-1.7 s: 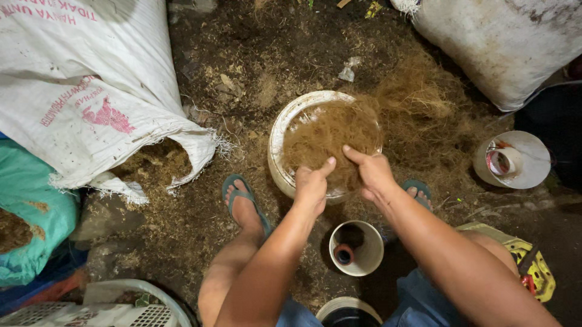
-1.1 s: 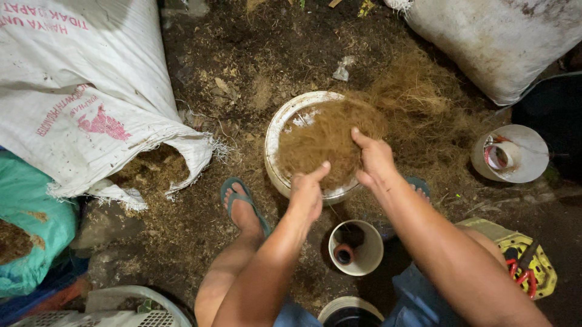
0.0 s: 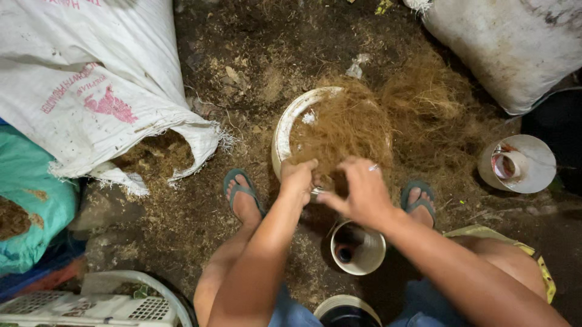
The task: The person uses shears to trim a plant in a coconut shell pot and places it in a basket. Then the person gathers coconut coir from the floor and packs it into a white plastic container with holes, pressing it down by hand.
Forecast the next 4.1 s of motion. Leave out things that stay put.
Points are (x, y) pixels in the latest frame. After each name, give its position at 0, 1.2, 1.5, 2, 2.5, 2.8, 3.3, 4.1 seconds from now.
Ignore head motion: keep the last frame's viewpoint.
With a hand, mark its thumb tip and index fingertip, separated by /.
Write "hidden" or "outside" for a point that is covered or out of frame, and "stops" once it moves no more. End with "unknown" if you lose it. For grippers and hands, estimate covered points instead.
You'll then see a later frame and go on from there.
left hand: (317, 160)/(310, 155) (325, 195)/(330, 170) (313, 189)/(317, 179) (325, 184)/(330, 176) (327, 188)/(327, 184) (328, 190)/(327, 184) (334, 111)/(315, 110) (308, 102)/(296, 88)
right hand: (331, 188)/(346, 161) (356, 190)/(350, 177) (365, 188)/(362, 184) (358, 192)/(351, 176) (370, 187)/(363, 183) (369, 192)/(361, 183) (360, 112)/(384, 95) (339, 170)/(347, 121)

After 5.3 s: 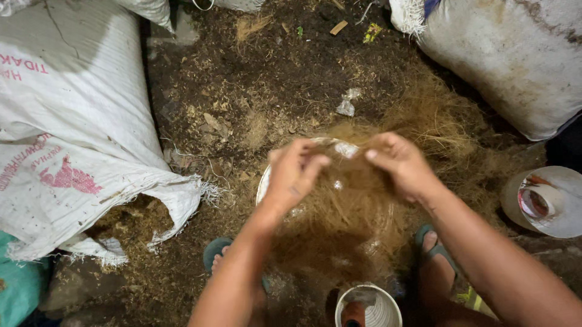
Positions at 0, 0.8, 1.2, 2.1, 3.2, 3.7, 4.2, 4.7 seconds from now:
flat mat of brown coconut coir: (335, 204) (336, 214) (336, 207) (338, 208) (333, 195) (332, 195) (329, 188) (337, 203)
left hand: (326, 158)/(320, 148) (325, 174)/(324, 168) (318, 162)/(316, 142) (362, 232)/(330, 176) (369, 244)/(355, 201) (338, 245)/(340, 225) (323, 254)/(321, 210) (290, 268)/(317, 241)
right hand: (362, 155)/(360, 147) (340, 173)/(337, 164) (345, 168)/(341, 159) (351, 192)/(349, 164) (372, 169)/(376, 158) (360, 229)/(358, 214) (362, 269)/(348, 222) (387, 264)/(348, 255)

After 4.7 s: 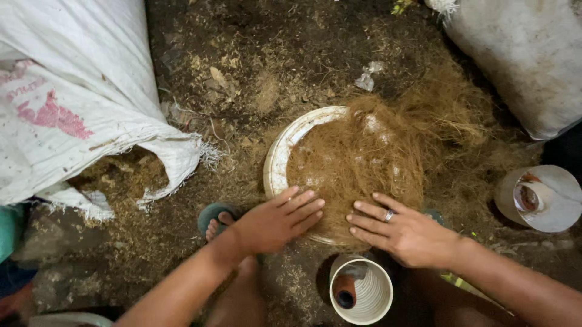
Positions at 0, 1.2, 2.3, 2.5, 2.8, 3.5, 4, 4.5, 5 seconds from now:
flat mat of brown coconut coir: (355, 171) (355, 168) (345, 175) (342, 179) (332, 189) stops
loose clump of brown coconut coir: (446, 109) (446, 109) (446, 109) (446, 109) (446, 109) (444, 104) outside (464, 180) (349, 189)
left hand: (290, 235)/(321, 210) (277, 232)/(308, 207) (357, 180)/(338, 125) (369, 194)/(362, 134) (375, 198)/(369, 129) (378, 227)/(381, 157) (445, 199)/(411, 125) (427, 218)/(381, 139) (322, 155)/(297, 136)
right hand: (390, 237)/(352, 226) (342, 257)/(330, 250) (393, 156)/(404, 116) (373, 209)/(375, 157) (429, 170)/(437, 136) (427, 116)/(418, 106) outside (559, 148)/(480, 135) (486, 183)/(396, 153)

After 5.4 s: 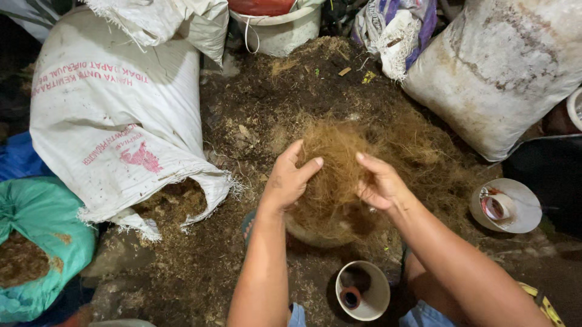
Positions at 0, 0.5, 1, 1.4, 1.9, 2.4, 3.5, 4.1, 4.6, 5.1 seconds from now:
loose clump of brown coconut coir: (335, 168) (365, 143) (367, 147) (364, 152) (360, 148) (370, 145) (331, 167) (336, 162) (331, 165) (338, 162)
left hand: (321, 160)/(318, 141) (337, 161)/(327, 144) (332, 167)/(326, 156) (332, 169)/(325, 156) (294, 154)/(294, 150) (296, 149)/(293, 131) (304, 176)/(294, 155) (322, 179)/(315, 168) (314, 170)/(309, 164) (321, 167)/(317, 163)
right hand: (359, 152)/(350, 154) (377, 142)/(372, 126) (381, 139)/(379, 126) (382, 143)/(376, 129) (420, 128)/(417, 119) (463, 133)/(459, 129) (364, 164)/(373, 150) (337, 161)/(336, 156) (335, 177)/(333, 167) (336, 169)/(329, 171)

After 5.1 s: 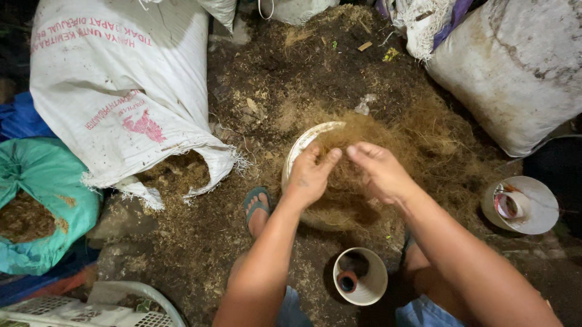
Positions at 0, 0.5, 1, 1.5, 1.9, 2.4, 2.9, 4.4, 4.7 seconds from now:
flat mat of brown coconut coir: (342, 193) (342, 193) (342, 193) (343, 168) (343, 166) (353, 164) (358, 162) (345, 168) (329, 159)
loose clump of brown coconut coir: (356, 144) (326, 136) (351, 155) hidden hidden hidden hidden hidden hidden
left hand: (338, 148)/(332, 143) (310, 129)/(302, 126) (301, 171)/(298, 159) (300, 165)/(290, 155) (321, 162)/(308, 139) (357, 194)/(341, 156) (385, 191)/(370, 153) (277, 127)/(298, 133) (268, 128)/(286, 143)
right hand: (353, 150)/(344, 152) (338, 142)/(337, 131) (331, 162)/(335, 154) (307, 191)/(308, 166) (370, 143)/(370, 130) (366, 198)/(363, 169) (395, 159)/(415, 155) (374, 140)/(372, 127) (333, 135)/(341, 126)

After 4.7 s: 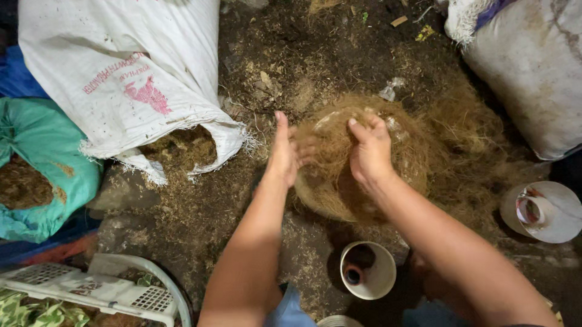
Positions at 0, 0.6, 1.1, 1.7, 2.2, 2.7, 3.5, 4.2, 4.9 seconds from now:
flat mat of brown coconut coir: (355, 162) (353, 160) (350, 158) (360, 159) (359, 160) (358, 162) (359, 160) (359, 163) (365, 150)
left hand: (279, 110)/(297, 126) (335, 139)/(341, 128) (283, 117)/(288, 124) (309, 152)/(294, 132) (306, 153)/(289, 134) (312, 151)/(300, 139) (310, 149)/(293, 129) (308, 148)/(290, 131) (378, 176)/(360, 134)
right hand: (352, 122)/(362, 112) (380, 128)/(405, 104) (344, 124)/(343, 119) (354, 132)/(369, 117) (318, 162)/(323, 134) (334, 148)/(338, 122) (321, 160)/(325, 126) (323, 172)/(324, 138) (473, 113)/(489, 103)

